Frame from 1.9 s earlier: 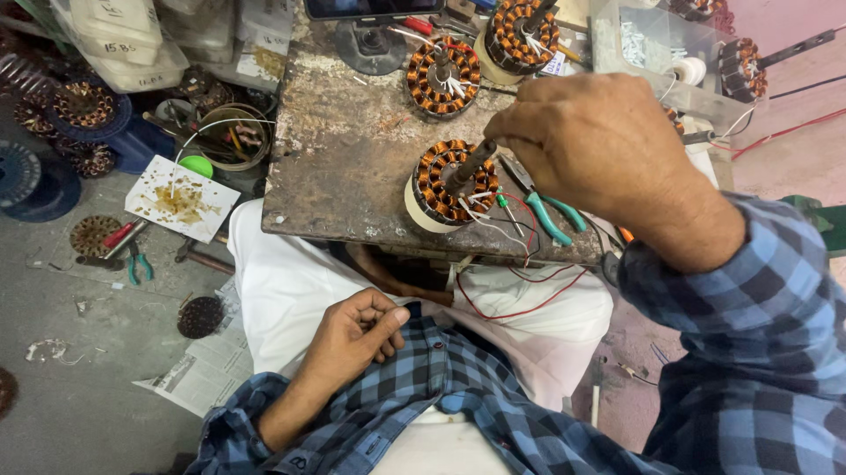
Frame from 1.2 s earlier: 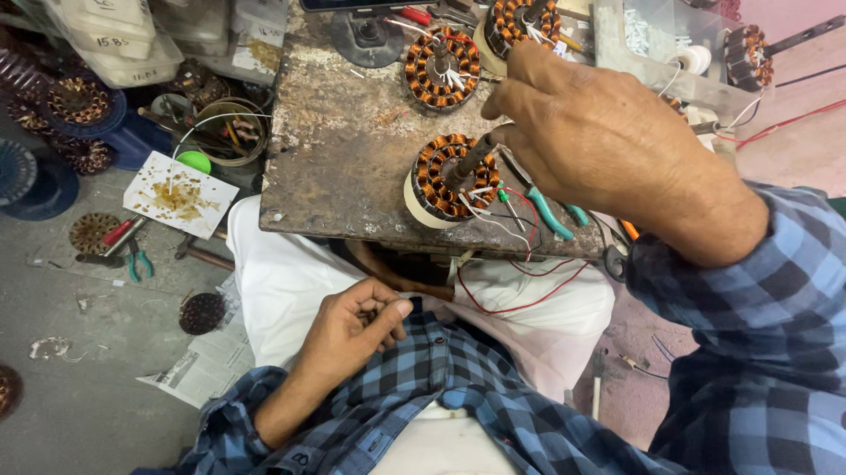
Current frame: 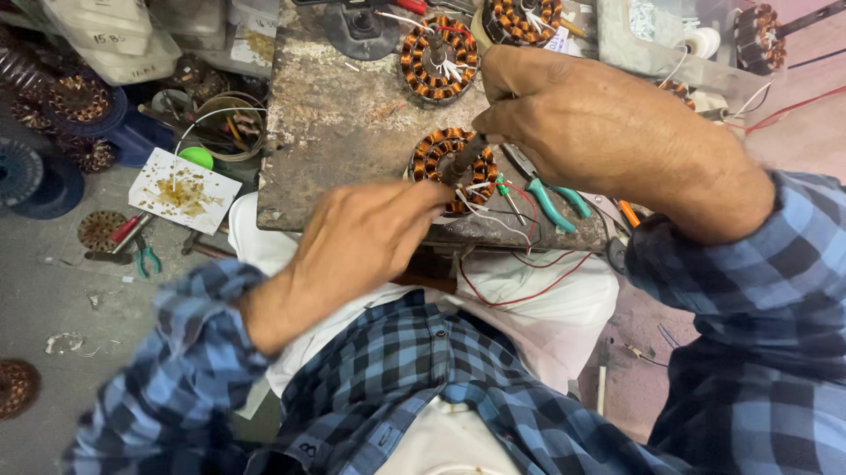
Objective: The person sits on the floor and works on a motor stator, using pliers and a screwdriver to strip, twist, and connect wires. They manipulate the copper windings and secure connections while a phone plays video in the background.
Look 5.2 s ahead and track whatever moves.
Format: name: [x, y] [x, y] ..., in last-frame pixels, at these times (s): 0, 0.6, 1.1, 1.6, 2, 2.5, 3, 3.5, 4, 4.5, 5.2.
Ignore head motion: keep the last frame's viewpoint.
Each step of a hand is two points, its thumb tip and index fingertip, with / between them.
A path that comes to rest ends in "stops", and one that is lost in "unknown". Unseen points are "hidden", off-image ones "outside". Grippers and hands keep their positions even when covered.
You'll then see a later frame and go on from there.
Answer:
teal-handled long-nose pliers: [542, 191] [542, 191] [542, 191] [548, 190] [615, 202] [546, 193] [534, 188] [538, 189] [557, 206] [592, 229] [595, 235]
left hand: [435, 215]/[435, 204] [443, 194]/[427, 186] [436, 186]/[433, 180] [491, 153]/[478, 126] [508, 155]/[490, 136] [511, 146]/[499, 136] [510, 148]/[498, 139] [511, 144]/[507, 131] [516, 149]/[503, 138] [502, 133]/[490, 126] [494, 133]/[483, 126]
right hand: [512, 151]/[496, 144] [558, 159]/[551, 72] [557, 226]/[572, 204] [559, 226]/[575, 219] [631, 222]/[630, 229] [551, 225]/[575, 204] [538, 221]/[578, 194] [546, 216]/[600, 205] [556, 230]/[611, 212] [596, 251]/[635, 228] [595, 257]/[631, 247]

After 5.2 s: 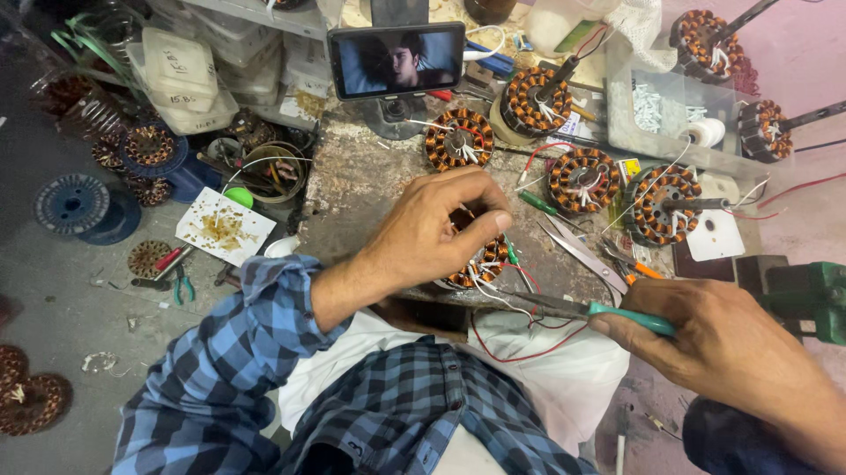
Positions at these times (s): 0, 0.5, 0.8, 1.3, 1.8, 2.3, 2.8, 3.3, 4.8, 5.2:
teal-handled long-nose pliers: [601, 311] [609, 316] [651, 289] [553, 265] stops
white lead wire: [502, 300] [502, 300] [502, 300] [529, 312] [527, 321] [549, 360] [532, 355] [545, 376] [534, 326] [542, 303]
red lead wire: [518, 359] [518, 359] [518, 359] [518, 359] [511, 354] [579, 345] [513, 297] [512, 301] [522, 369] [516, 374]
left hand: [508, 221]/[499, 212] [501, 225]/[492, 219] [461, 253]/[455, 237] [487, 326]/[513, 303] [490, 323]/[507, 302] [537, 381]/[551, 363] [544, 392]/[554, 376] [536, 383]/[544, 371] [520, 334]/[520, 318] [535, 309]/[524, 285]
right hand: [603, 331]/[638, 322] [614, 334]/[635, 324] [670, 300]/[658, 304] [547, 286]/[566, 279] [534, 345]/[545, 337] [553, 368]/[576, 363] [563, 382]/[563, 380] [551, 382]/[565, 377] [591, 295]/[591, 290] [544, 314]/[544, 282]

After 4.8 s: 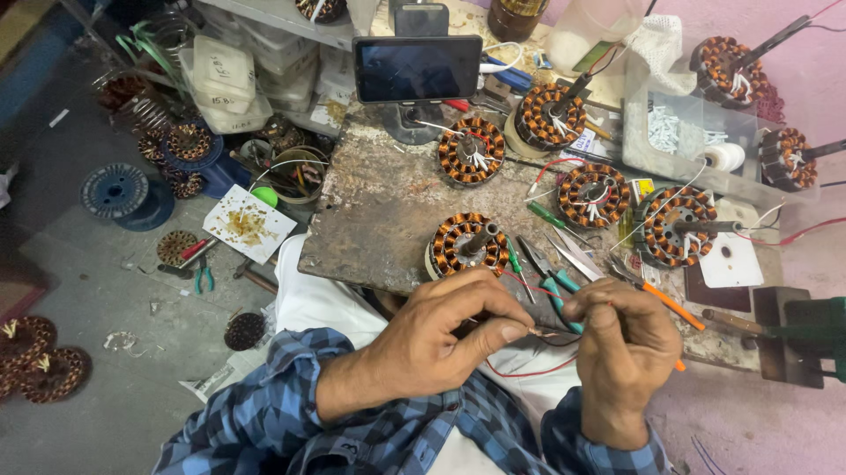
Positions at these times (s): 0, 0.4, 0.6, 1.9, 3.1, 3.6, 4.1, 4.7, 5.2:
white lead wire: [535, 331] [543, 309] [543, 299] [541, 236] [531, 247] [529, 222] [497, 254] [492, 249] [487, 257]
red lead wire: [522, 375] [515, 379] [498, 374] [531, 393] [531, 398] [532, 395] [513, 394] [522, 380] [530, 387]
left hand: [519, 335]/[521, 321] [536, 312]/[527, 290] [535, 306]/[528, 287] [529, 251]/[537, 236] [527, 254]/[522, 251] [523, 232]/[524, 231] [533, 258]/[534, 255] [530, 250]/[527, 245] [525, 257]/[522, 260]
right hand: [595, 307]/[595, 303] [546, 322]/[548, 290] [551, 302]/[553, 290] [555, 237]/[565, 213] [543, 255]/[548, 240] [571, 272]/[567, 254] [547, 276]/[560, 263] [549, 270]/[556, 264] [548, 255]/[550, 243]

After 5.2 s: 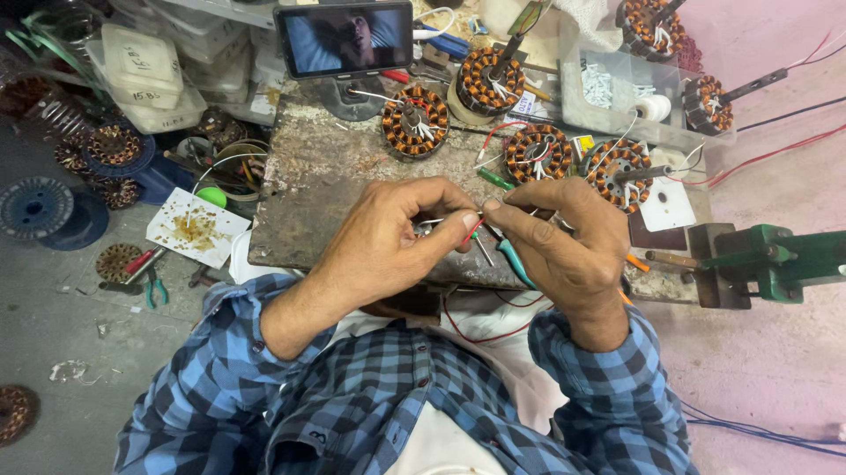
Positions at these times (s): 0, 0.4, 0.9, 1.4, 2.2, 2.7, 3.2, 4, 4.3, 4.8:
white lead wire: [434, 222] [434, 234] [468, 294] [470, 302] [465, 307] [462, 309] [432, 273] [394, 233] stops
red lead wire: [481, 340] [478, 346] [470, 340] [466, 338] [455, 338] [430, 234] [450, 334] [458, 325] [463, 325] [465, 331]
left hand: [471, 219]/[470, 222] [463, 244]/[463, 236] [459, 310]/[452, 293] [462, 310]/[456, 295] [462, 321]/[467, 302] [448, 319]/[456, 298] [421, 282]/[421, 262] [413, 235]/[413, 228] stops
right hand: [495, 214]/[492, 201] [495, 236]/[492, 229] [475, 302]/[485, 291] [481, 298]/[487, 292] [483, 306]/[480, 328] [471, 312]/[475, 316] [458, 228]/[457, 218] [438, 237]/[435, 220] stops

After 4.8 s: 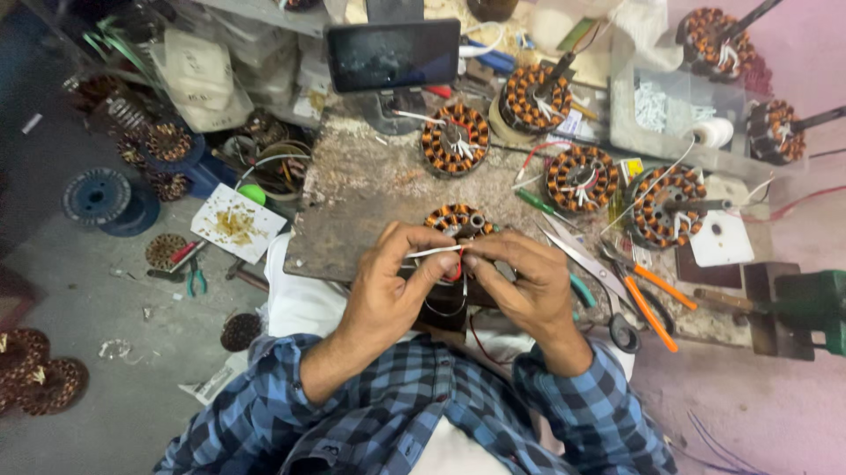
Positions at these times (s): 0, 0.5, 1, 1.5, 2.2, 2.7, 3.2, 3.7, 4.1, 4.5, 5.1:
white lead wire: [434, 251] [435, 258] [432, 253] [431, 251] [429, 249] [427, 252] [429, 252] [434, 263] [440, 270] [455, 280] [463, 287]
left hand: [451, 257]/[447, 245] [456, 265]/[456, 253] [457, 258]/[454, 247] [451, 256]/[445, 242] [450, 253]/[444, 241] [453, 259]/[451, 246] [456, 260]/[455, 245] [462, 273]/[456, 256] [462, 281]/[464, 265] [474, 288]/[473, 274] [480, 296]/[481, 277]
right hand: [473, 258]/[471, 241] [475, 262]/[474, 246] [478, 250]/[476, 236] [472, 257]/[471, 243] [475, 255]/[473, 243] [476, 263]/[473, 248] [477, 259]/[476, 243] [475, 267]/[472, 251] [483, 294]/[462, 270] [489, 294]/[492, 285] [497, 280]/[510, 244]

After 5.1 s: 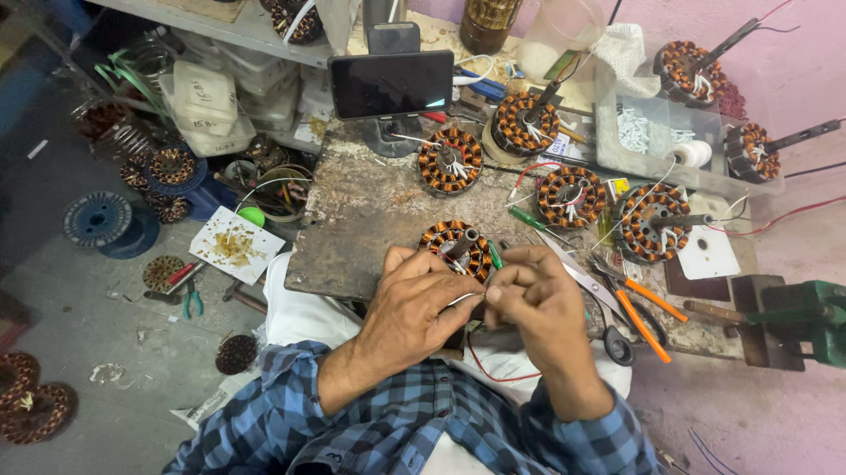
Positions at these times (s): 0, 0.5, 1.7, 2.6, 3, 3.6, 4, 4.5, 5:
right hand: [492, 292]/[504, 257] [490, 298]/[493, 287] [499, 303]/[500, 292] [495, 297]/[504, 291] [495, 304]/[504, 297] [497, 302]/[506, 297] [493, 305]/[503, 295] [494, 298]/[497, 295] [497, 297]/[493, 299]

